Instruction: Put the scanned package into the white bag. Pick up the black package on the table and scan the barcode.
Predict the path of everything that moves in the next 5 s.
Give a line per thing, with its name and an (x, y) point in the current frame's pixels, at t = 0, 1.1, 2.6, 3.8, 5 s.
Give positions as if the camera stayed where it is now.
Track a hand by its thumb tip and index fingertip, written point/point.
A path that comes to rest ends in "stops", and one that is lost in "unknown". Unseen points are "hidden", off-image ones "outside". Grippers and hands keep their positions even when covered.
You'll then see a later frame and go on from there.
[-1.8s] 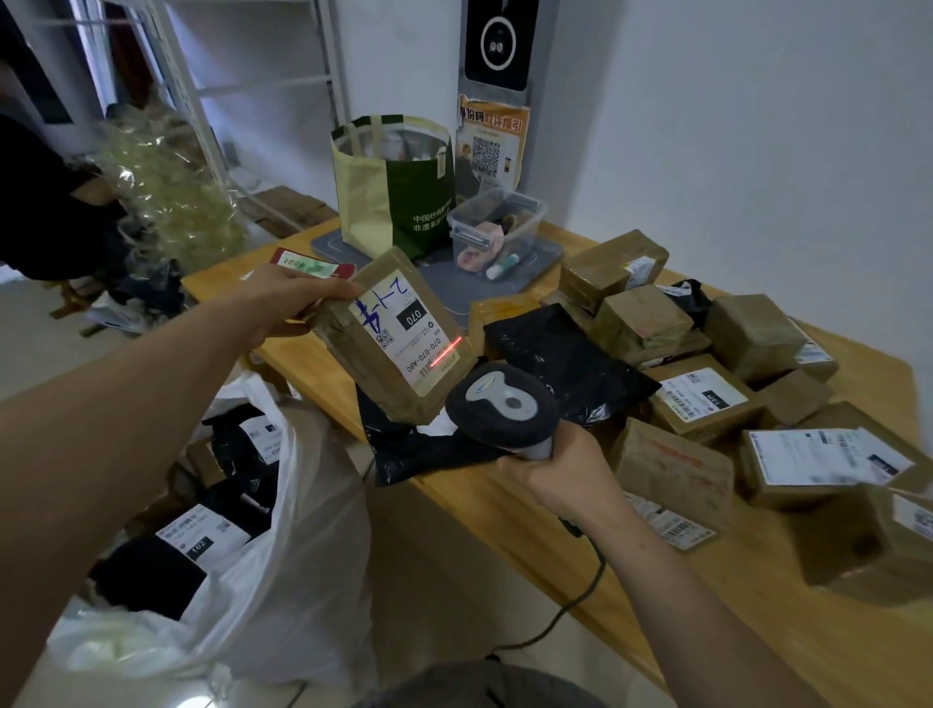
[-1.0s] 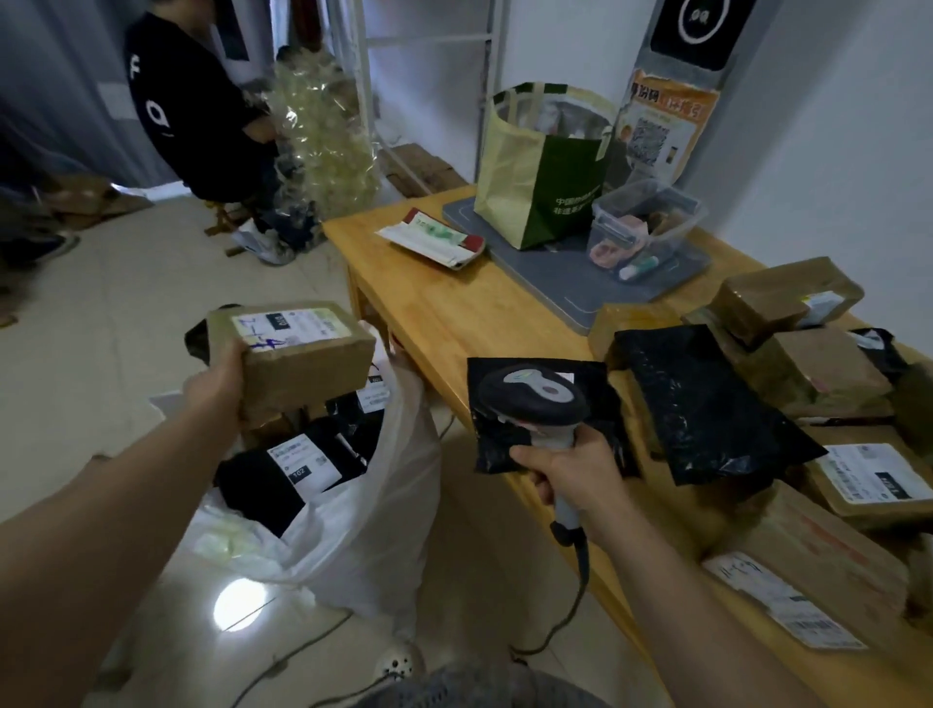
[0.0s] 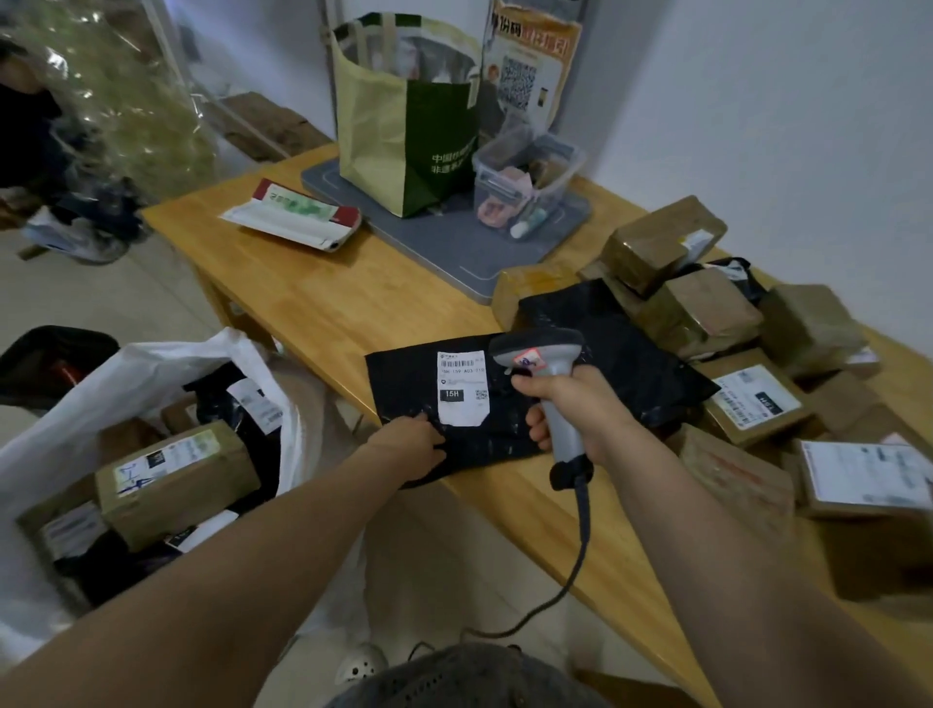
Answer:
handheld barcode scanner: (545, 369) (527, 363) (752, 443) (541, 366) (519, 336)
flat black mailer bag: (455, 401) (440, 411) hidden (135, 487) (135, 487)
glossy black mailer bag: (627, 350) (627, 350) (616, 341) (416, 373) (420, 370)
left hand: (443, 447)/(444, 433) (396, 423)/(403, 415) (608, 400)/(637, 369) (458, 464)/(463, 431) (454, 454)/(447, 403)
right hand: (511, 381)/(522, 395) (494, 374)/(504, 390) (705, 440)/(712, 463) (530, 411)/(543, 413) (517, 379)/(532, 382)

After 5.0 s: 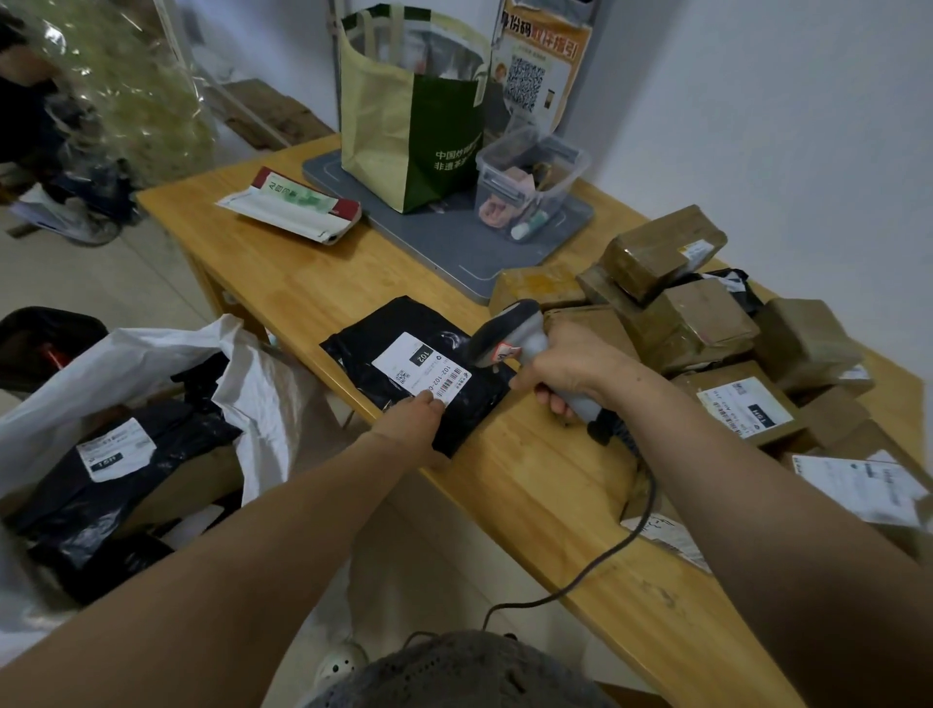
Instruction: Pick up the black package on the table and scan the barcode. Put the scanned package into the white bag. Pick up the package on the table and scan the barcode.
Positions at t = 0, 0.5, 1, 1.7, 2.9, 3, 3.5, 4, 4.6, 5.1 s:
handheld barcode scanner: (518, 339) (530, 364) (533, 386) (374, 388) (884, 642) (884, 638) (805, 519) (766, 465) (697, 429) (436, 397)
glossy black mailer bag: (415, 369) (413, 367) (415, 371) (162, 380) hidden hidden hidden (142, 420) stops
cardboard box with red print, marked 3-11: (674, 523) (674, 523) (674, 523) (674, 523) (734, 518) (730, 517) (682, 412) (635, 375) (553, 338) (119, 404)
left hand: (446, 455)/(441, 403) (452, 446)/(433, 411) (421, 447)/(428, 440) (84, 420)/(80, 435) (675, 529)/(703, 427) (675, 530)/(680, 418) (642, 449)/(607, 385) (605, 414)/(570, 359) (539, 375)/(485, 330) (165, 427)/(76, 388)
right hand: (513, 382)/(529, 387) (505, 404)/(517, 411) (512, 426)/(524, 430) (363, 433)/(374, 432) (816, 645)/(827, 663) (818, 639)/(824, 651) (735, 520)/(749, 535) (697, 475)/(717, 491) (638, 435)/(653, 454) (396, 429)/(407, 434)

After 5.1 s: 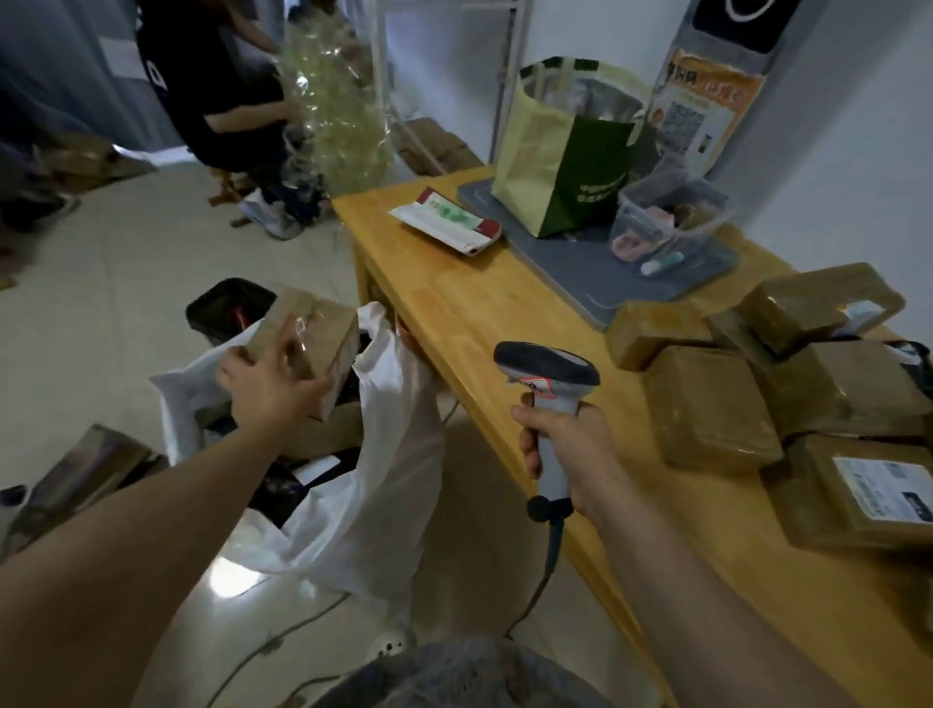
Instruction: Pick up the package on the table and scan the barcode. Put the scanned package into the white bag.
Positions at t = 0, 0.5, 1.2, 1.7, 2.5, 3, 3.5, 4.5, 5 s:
handheld barcode scanner: (551, 391) (419, 415) (458, 404) (473, 408) (831, 457) (783, 431) (713, 429) (635, 399) (588, 390)
cardboard box with red print, marked 3-11: (306, 347) (294, 418) (323, 401) (383, 422) hidden hidden hidden hidden (413, 428)
cardboard box marked 9-1-3: (709, 407) (709, 407) (709, 407) (709, 407) (708, 404) (653, 385) (606, 384) (519, 310) (448, 308)
left hand: (328, 374)/(280, 330) (292, 460)/(294, 415) (322, 436)/(323, 395) (365, 414)/(376, 416) (731, 417)/(707, 399) (695, 391)/(643, 394) (635, 381)/(587, 357) (517, 346)/(493, 329) (441, 323)/(410, 300)
right hand: (510, 411)/(519, 418) (393, 444)/(395, 437) (419, 428)/(434, 421) (436, 432)/(449, 421) (784, 445)/(809, 462) (728, 432)/(744, 419) (668, 423)/(668, 424) (595, 434)/(615, 443) (551, 421)/(561, 425)

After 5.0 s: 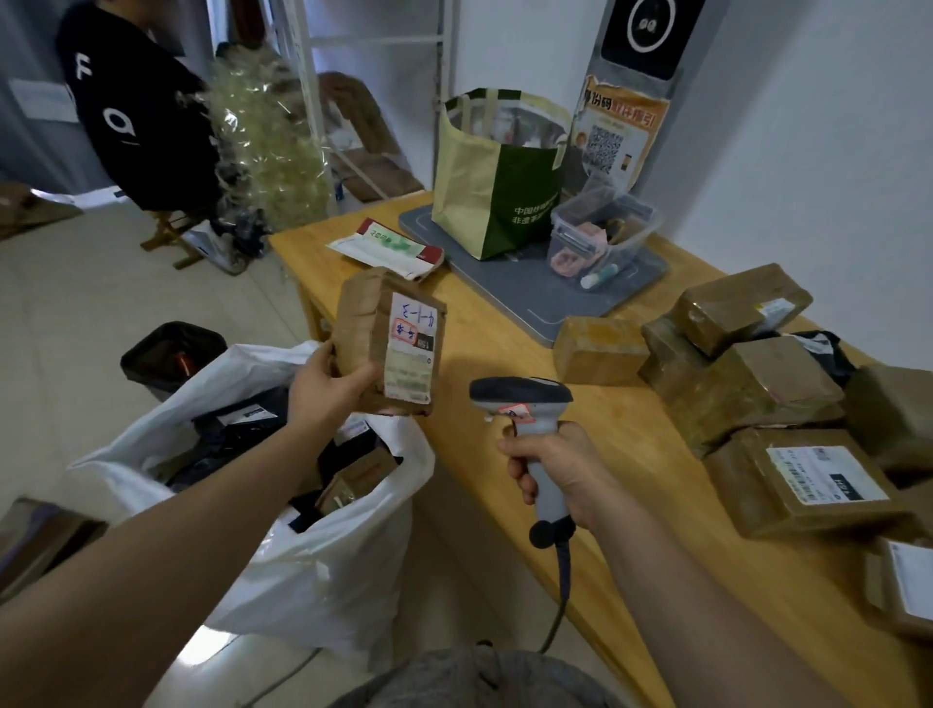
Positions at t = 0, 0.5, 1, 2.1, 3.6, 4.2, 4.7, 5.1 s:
handheld barcode scanner: (529, 415) (404, 452) (437, 441) (449, 439) (711, 462) (574, 422) (522, 413) (502, 409)
cardboard box marked 9-1-3: (389, 342) (292, 464) (354, 446) (328, 487) hidden (325, 498) stops
small yellow-taped box: (599, 350) (599, 350) (599, 350) (599, 350) (601, 430) (506, 386) (453, 379) (431, 382)
left hand: (380, 360)/(348, 338) (296, 453)/(271, 427) (350, 461)/(339, 444) (342, 447)/(345, 441) (586, 455)/(578, 387) (482, 397)/(525, 333) (437, 406)/(480, 298) (417, 408)/(457, 297)
right hand: (496, 449)/(506, 452) (375, 475)/(391, 466) (404, 473)/(413, 457) (414, 463)/(427, 460) (668, 456)/(673, 462) (552, 463)/(568, 458) (517, 458)/(534, 455) (500, 456)/(515, 453)

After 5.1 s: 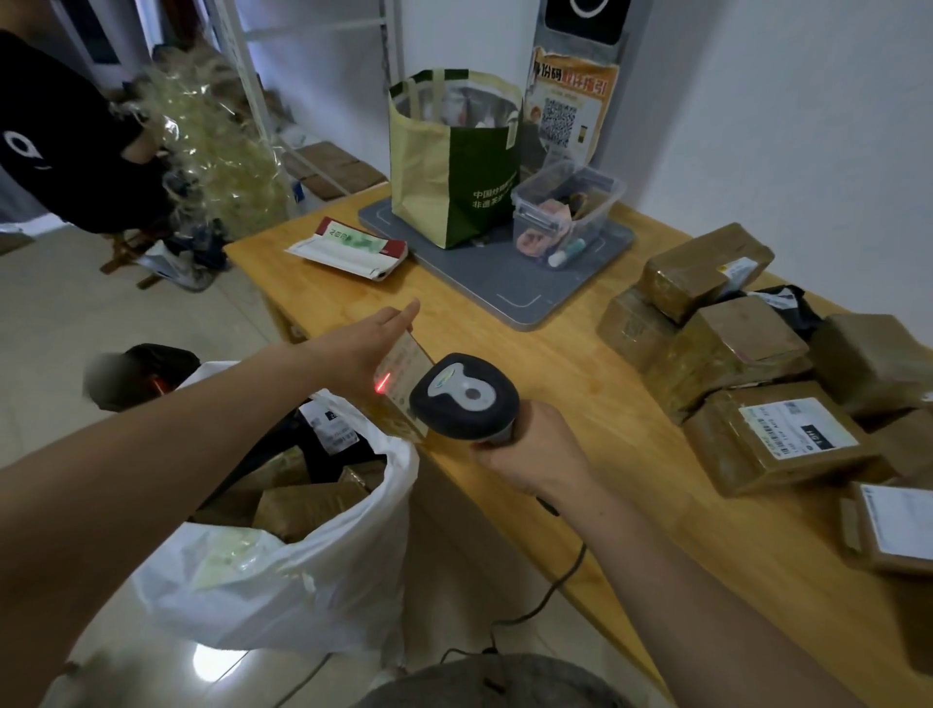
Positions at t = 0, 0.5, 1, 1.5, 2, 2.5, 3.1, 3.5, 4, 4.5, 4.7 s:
handheld barcode scanner: (468, 403) (437, 407) (457, 415) (688, 434) (839, 479) (739, 461) (649, 430) (632, 414) (613, 410) (612, 412) (594, 406)
small yellow-taped box: (397, 382) (342, 403) (317, 439) (340, 431) stops
taped cardboard box with red-stamped label: (726, 355) (726, 355) (726, 355) (726, 355) (713, 345) (588, 394) (553, 411) (549, 378) (540, 374) (538, 374) (531, 356)
left hand: (386, 409)/(416, 292) (337, 408)/(349, 339) (314, 441)/(290, 412) (578, 397)/(563, 348) (778, 366)/(716, 286) (576, 457)/(545, 352) (536, 448)/(506, 346) (512, 422)/(511, 324) (504, 415)/(503, 318) (504, 418)/(502, 321) (506, 411)/(477, 316)
right hand: (472, 450)/(484, 446) (427, 454)/(438, 433) (436, 456)/(444, 458) (639, 456)/(650, 455) (783, 480)/(790, 478) (692, 479)/(701, 476) (613, 436)/(617, 458) (604, 454)/(622, 466) (590, 452)/(607, 459) (588, 455)/(602, 459) (567, 443)/(584, 438)

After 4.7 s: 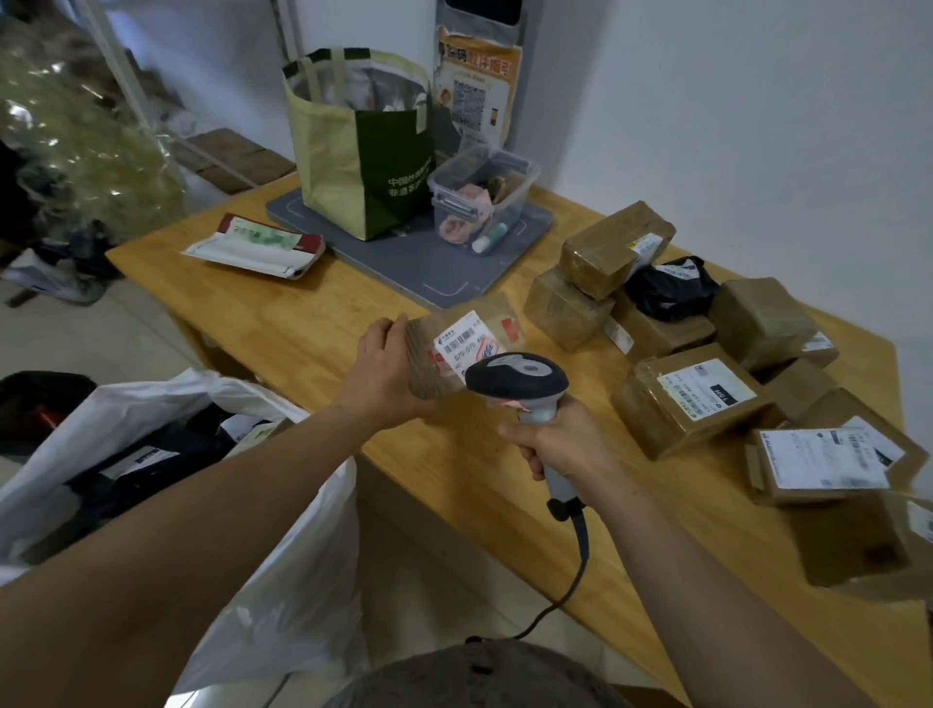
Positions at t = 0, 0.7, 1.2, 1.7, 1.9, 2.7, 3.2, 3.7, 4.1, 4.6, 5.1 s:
handheld barcode scanner: (523, 390) (365, 414) (329, 447) (327, 450) (346, 452) (431, 411) (738, 451) (731, 441) (531, 400) (431, 412) (463, 386)
taped cardboard box with red-stamped label: (464, 345) (210, 466) (216, 479) (265, 462) (273, 474) (206, 480) stops
cardboard box with white and black label: (692, 399) (692, 399) (692, 399) (692, 399) (692, 399) (692, 399) (677, 392) (607, 386) (436, 351) (365, 362) (363, 364)
left hand: (439, 404)/(401, 310) (179, 461)/(149, 453) (199, 479)/(157, 449) (239, 469)/(224, 431) (227, 496)/(213, 461) (353, 422)/(344, 374) (682, 450)/(631, 359) (611, 425)/(611, 325) (412, 374)/(490, 289) (310, 392)/(395, 291) (315, 400)/(385, 284)
right hand: (500, 429)/(516, 422) (344, 451)/(355, 454) (296, 480)/(324, 472) (298, 489)/(320, 473) (316, 487)/(340, 474) (395, 417)/(397, 434) (691, 450)/(699, 463) (693, 451)/(697, 459) (526, 450)/(539, 449) (443, 457)/(456, 457) (436, 431)/(447, 419)

